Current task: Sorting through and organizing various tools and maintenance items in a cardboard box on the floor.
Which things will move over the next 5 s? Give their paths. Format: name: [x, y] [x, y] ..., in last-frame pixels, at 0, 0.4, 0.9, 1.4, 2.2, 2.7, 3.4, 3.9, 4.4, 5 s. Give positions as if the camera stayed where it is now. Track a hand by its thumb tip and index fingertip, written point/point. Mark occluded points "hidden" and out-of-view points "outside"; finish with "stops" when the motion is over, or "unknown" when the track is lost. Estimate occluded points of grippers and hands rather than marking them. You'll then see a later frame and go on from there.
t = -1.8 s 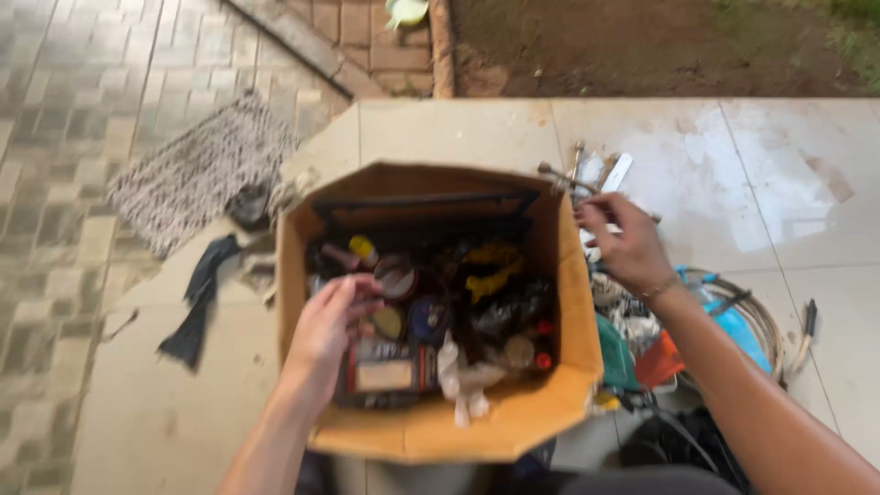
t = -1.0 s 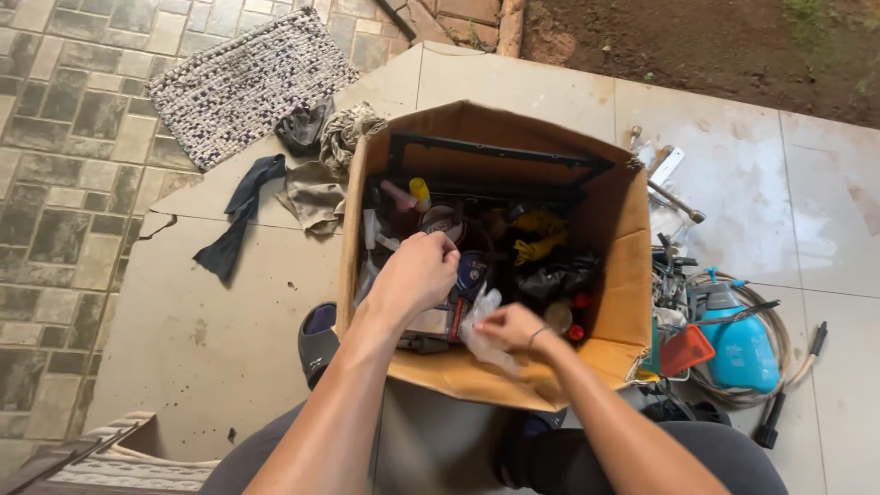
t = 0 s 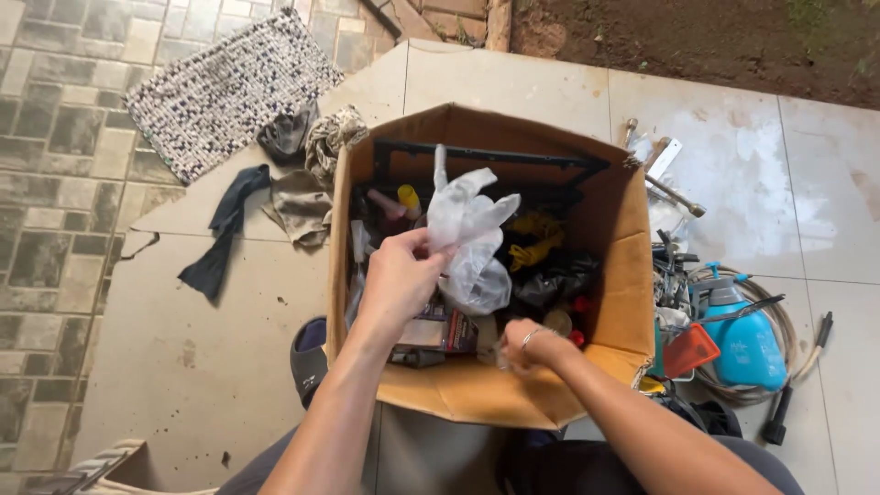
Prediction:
clear plastic gloves: [467, 241] [457, 238] [478, 255] [521, 237] [545, 243] [300, 199] [239, 311] [220, 321] stops
red and blue blister pack: [433, 331] [433, 331] [433, 331] [433, 331] [433, 331] [433, 331] [433, 331] [433, 331] [392, 333] [397, 348]
left hand: [451, 247]/[446, 245] [443, 254]/[453, 263] [447, 266]/[447, 263] [474, 302]/[475, 293] [498, 273]/[498, 262] [184, 216]/[198, 210] [64, 350]/[62, 283] [478, 441]/[458, 429] [473, 466]/[474, 449] [486, 467]/[487, 454]
right hand: [505, 354]/[507, 348] [499, 365]/[493, 358] [523, 274]/[512, 286] [572, 287]/[561, 277] [559, 323]/[560, 326] [526, 337]/[525, 335] [205, 407]/[199, 427] [523, 336]/[528, 331] [427, 340]/[421, 323] [400, 322]/[396, 318]

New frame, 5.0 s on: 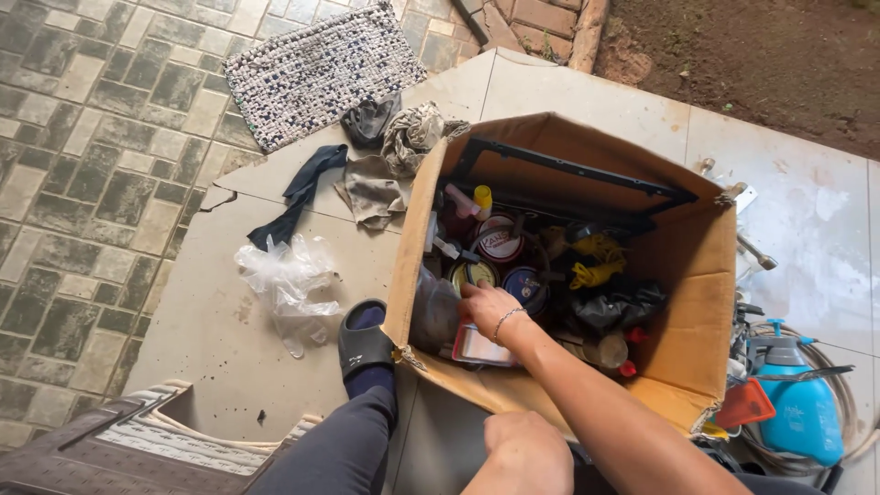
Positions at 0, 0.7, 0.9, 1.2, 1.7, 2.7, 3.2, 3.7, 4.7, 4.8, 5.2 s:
red and blue blister pack: [484, 344] [623, 282] [632, 273] [681, 257] [579, 253] [536, 252] stops
printed plastic bag with coiled cable: [433, 309] [433, 309] [433, 309] [433, 309] [433, 309] [445, 313] [446, 321] [543, 271] [671, 324] [657, 315] [574, 249]
left hand: [550, 481]/[548, 468] [530, 280]/[524, 277] [528, 252]/[528, 249] [492, 220]/[503, 216] [479, 210]/[488, 201] [455, 211]/[466, 198] [461, 213]/[473, 200] [494, 209]/[505, 202] [632, 317]/[627, 307] [617, 307]/[612, 299] [544, 258]/[549, 251]
right hand: [467, 319]/[463, 315] [697, 296]/[692, 291] [699, 294]/[695, 292] [746, 291]/[745, 290] [632, 266]/[626, 264] [454, 312]/[462, 273] [459, 316]/[462, 304] [567, 294]/[560, 279] [727, 356]/[705, 339] [728, 355]/[716, 343] [730, 343]/[711, 338]

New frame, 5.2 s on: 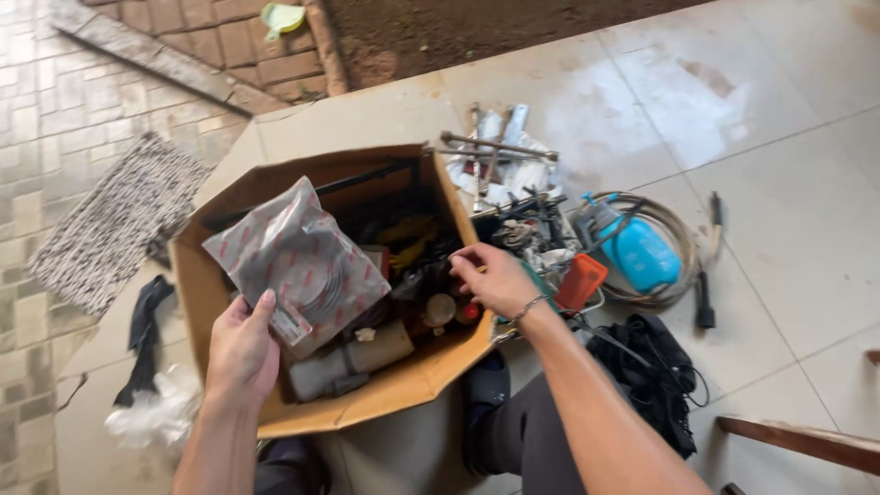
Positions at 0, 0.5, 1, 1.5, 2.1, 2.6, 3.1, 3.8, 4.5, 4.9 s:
printed plastic bag with coiled cable: [297, 267] [359, 287] [620, 235] [543, 282] [527, 280] stops
small gray pipe fitting: [346, 384] [346, 384] [346, 384] [346, 384] [346, 384] [346, 384] [337, 387] [380, 264] [647, 291] [660, 291]
left hand: [268, 291]/[276, 281] [332, 298]/[343, 283] [434, 258]/[447, 243] [334, 295]/[347, 284] [236, 288]/[255, 279] [123, 297]/[136, 280] [87, 308]/[101, 290] [157, 293]/[174, 280] [306, 279]/[321, 275] [464, 280]/[479, 279]
right hand: [454, 263]/[454, 264] [390, 282]/[389, 274] [640, 254]/[634, 236] [587, 283]/[592, 278] [390, 296]/[386, 288] [350, 377]/[334, 370] [346, 393]/[332, 375] [388, 260]/[392, 262] [646, 275]/[645, 284] [672, 288]/[663, 298]

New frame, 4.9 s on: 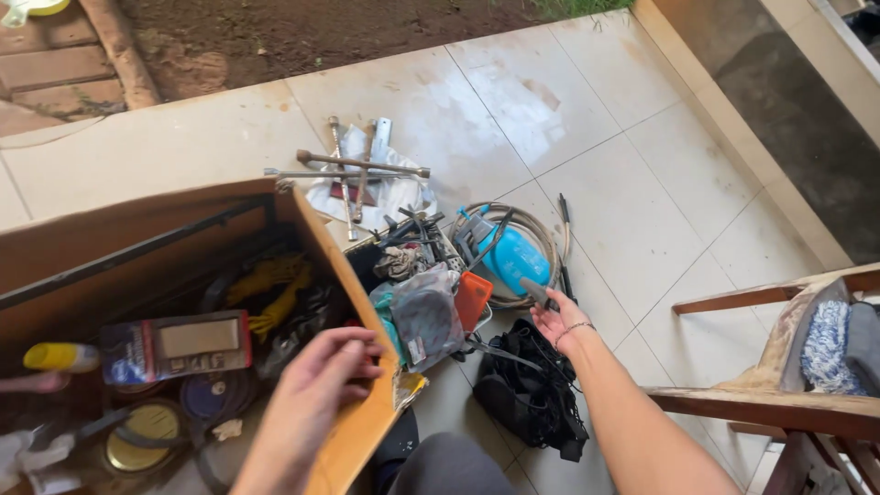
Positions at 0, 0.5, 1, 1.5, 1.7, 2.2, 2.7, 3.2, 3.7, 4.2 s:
red and blue blister pack: [179, 346] [179, 346] [179, 346] [179, 346] [189, 336] [133, 361] [295, 253] [420, 288] [411, 305] [411, 305]
small gray pipe fitting: [538, 293] [508, 270] hidden hidden hidden hidden hidden hidden hidden hidden
curved black rubber hose: [137, 435] [137, 435] [137, 435] [137, 435] [137, 435] [137, 435] hidden hidden hidden [166, 406]
left hand: [351, 347]/[368, 339] [489, 320]/[499, 319] [312, 365]/[331, 361] outside outside outside [100, 373]/[144, 351] [158, 368]/[180, 356] [1, 389]/[34, 369] outside
right hand: [547, 289]/[541, 299] [536, 286]/[534, 296] [496, 278]/[487, 278] [250, 348]/[248, 328] [232, 335]/[251, 287] [181, 355]/[201, 346] [349, 274]/[336, 272] [445, 302]/[456, 286] [394, 254]/[391, 263] [224, 430]/[201, 402]

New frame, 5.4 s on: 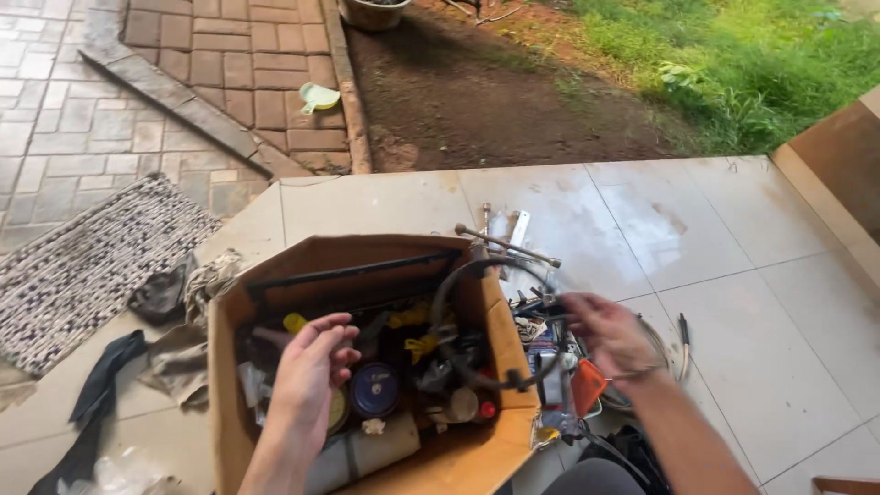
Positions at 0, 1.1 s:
curved black rubber hose: [495, 323] [498, 263]
left hand: [333, 327]/[342, 317] [405, 336]/[411, 332]
right hand: [577, 302]/[566, 297] [509, 282]/[508, 274]

